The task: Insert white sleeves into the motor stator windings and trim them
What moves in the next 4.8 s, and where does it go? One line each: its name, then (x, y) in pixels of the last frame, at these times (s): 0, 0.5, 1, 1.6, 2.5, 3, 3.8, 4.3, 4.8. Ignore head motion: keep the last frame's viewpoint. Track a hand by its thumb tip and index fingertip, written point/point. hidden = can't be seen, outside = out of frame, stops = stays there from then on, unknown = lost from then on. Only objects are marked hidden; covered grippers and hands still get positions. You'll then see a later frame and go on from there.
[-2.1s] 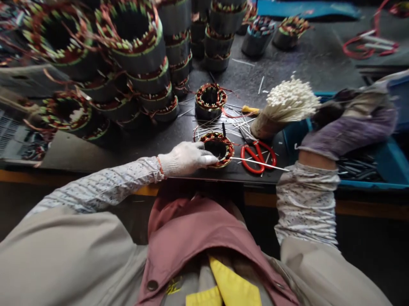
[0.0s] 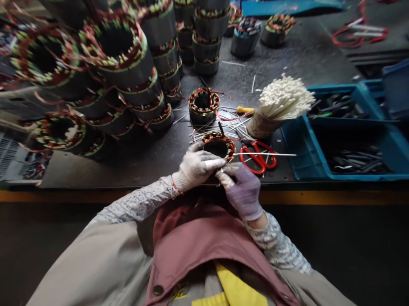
thin white sleeve: (265, 154) (265, 153) (266, 153) (265, 152) (266, 152) (257, 162) (258, 139) (259, 134) (265, 124)
thin white sleeve: (221, 172) (218, 157) (222, 171) (220, 169) (229, 172) (210, 186) (244, 182) (251, 180) (258, 166)
left hand: (219, 165)/(224, 164) (217, 162)/(217, 142) (220, 164)/(222, 164) (219, 164)/(222, 164) (218, 164)/(223, 161) (194, 154)/(208, 156) (206, 162)/(213, 161) (205, 169)/(217, 165) (213, 167)/(223, 157)
right hand: (220, 171)/(220, 173) (220, 180)/(219, 180) (221, 178)/(221, 179) (218, 169)/(219, 172) (227, 183)/(225, 189) (289, 113)/(297, 106) (281, 104)/(288, 103) (366, 69)/(334, 81) unknown

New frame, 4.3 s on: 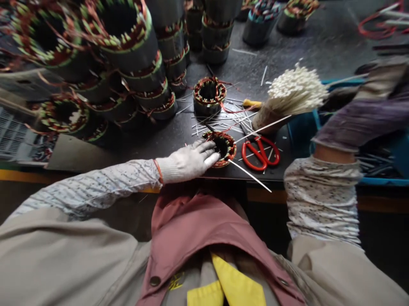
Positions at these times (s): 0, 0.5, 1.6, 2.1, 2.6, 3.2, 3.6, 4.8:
copper-wound motor stator: (219, 150) (224, 145) stops
thin white sleeve: (263, 128) (270, 117) (257, 115) (255, 116) (257, 113) (263, 110) (261, 114) (270, 111)
thin white sleeve: (250, 175) (259, 162) (268, 151) (267, 150) (267, 152) (266, 154) (264, 157) (261, 157)
thin white sleeve: (342, 81) hidden (228, 178) (230, 175) (222, 170) (224, 159) (223, 164) (220, 166)
left hand: (205, 161)/(218, 158) (213, 159)/(224, 151) (220, 158)/(230, 148) (220, 159)/(230, 147) (221, 161)/(228, 155) (220, 157)/(225, 143) (220, 158)/(225, 158) (217, 156)/(226, 154)

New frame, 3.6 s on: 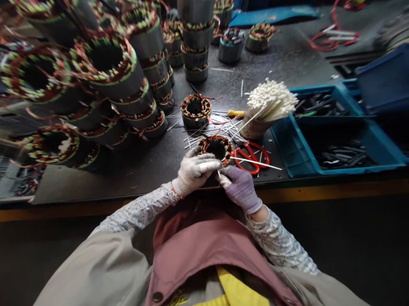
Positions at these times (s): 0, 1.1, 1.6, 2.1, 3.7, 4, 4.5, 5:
copper-wound motor stator: (216, 151) (217, 152) (214, 151) (206, 161) (204, 161) (152, 162) (49, 132) (31, 131)
red-handled scissors: (249, 156) (249, 156) (249, 156) (258, 178) (246, 174) (240, 172) (233, 169) (226, 166)
thin white sleeve: (246, 124) (254, 120) (247, 122) (234, 126) (240, 134) hidden hidden hidden
thin white sleeve: (256, 162) (253, 163) (259, 153) (242, 168) hidden hidden hidden hidden
thin white sleeve: (219, 173) (216, 177) (221, 180) (226, 182) hidden hidden hidden hidden
left hand: (215, 168)/(220, 167) (212, 167)/(220, 164) (210, 171)/(214, 166) (205, 183)/(203, 171) (206, 175)/(220, 161) (156, 180)/(149, 145) (52, 141)/(27, 113) (42, 144)/(16, 116)
right hand: (216, 174)/(215, 177) (210, 181)/(211, 189) (242, 147)/(224, 156) (252, 177)/(252, 160) (235, 169)/(230, 156) unknown

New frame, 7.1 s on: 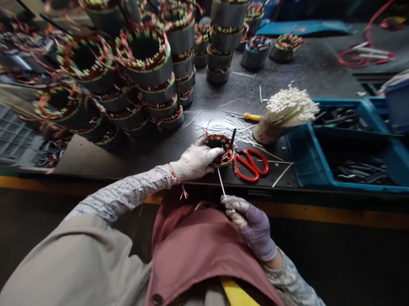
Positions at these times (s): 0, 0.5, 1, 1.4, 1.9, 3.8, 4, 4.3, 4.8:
thin white sleeve: (221, 182) (221, 169) (220, 169) (221, 167) (221, 164) hidden (253, 177) (261, 172) (263, 165)
left hand: (213, 169)/(224, 152) (220, 163)/(223, 162) (219, 164)/(223, 164) (219, 163)/(223, 163) (216, 162)/(221, 152) (216, 166)/(225, 155) (209, 155)/(220, 156) (208, 154)/(225, 158) (217, 163)/(225, 165)
right hand: (229, 207)/(225, 204) (225, 177)/(222, 177) (218, 168)/(218, 171) (218, 170)/(218, 173) (220, 163)/(221, 163) (252, 142)/(243, 160) (283, 119)/(281, 117) (280, 102)/(280, 104) (290, 155)/(288, 158)

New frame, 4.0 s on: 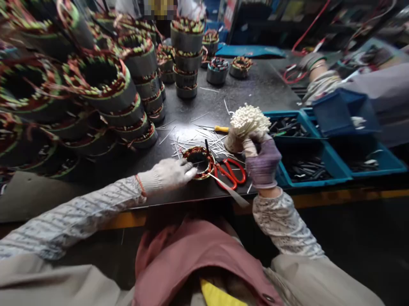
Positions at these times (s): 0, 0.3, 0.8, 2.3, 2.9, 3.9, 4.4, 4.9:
thin white sleeve: (229, 190) (234, 185) (235, 178) (241, 168) (240, 170) (259, 178) (230, 168) (226, 143)
thin white sleeve: hidden hidden (231, 166) (205, 183) (208, 183) (217, 190) (221, 193) (237, 169)
left hand: (186, 174)/(197, 172) (185, 173)/(201, 175) (194, 181)/(202, 181) (202, 179)/(205, 163) (205, 178)/(209, 179) (204, 183)/(210, 179) (188, 179)/(195, 175) (195, 179)/(201, 177)
right hand: (244, 136)/(242, 133) (239, 121)/(240, 122) (251, 174)/(250, 178) (212, 205)/(210, 201) (206, 185)/(207, 187) (222, 160)/(213, 169) (241, 129)/(242, 131) unknown

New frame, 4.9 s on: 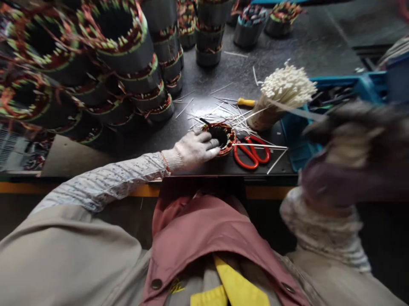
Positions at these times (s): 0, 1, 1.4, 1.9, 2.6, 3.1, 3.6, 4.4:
copper-wound motor stator: (219, 139) (220, 139) (220, 137) (217, 137) (216, 136) (216, 137) (207, 146) (205, 146)
red-handled scissors: (249, 150) (249, 150) (249, 150) (249, 150) (249, 150) (249, 150) (250, 155) (246, 174)
thin white sleeve: (261, 145) (263, 138) (262, 137) (263, 137) (262, 137) (242, 143) (252, 143) (248, 144)
thin white sleeve: hidden (223, 169) (218, 161) (221, 155) (220, 161) (226, 135) (232, 157) hidden
left hand: (211, 154)/(218, 152) (217, 155)/(223, 145) (217, 151)/(221, 139) (219, 152)/(223, 151) (219, 151)/(224, 147) (214, 160)/(218, 149) (208, 164)/(211, 151) (204, 165)/(208, 153)

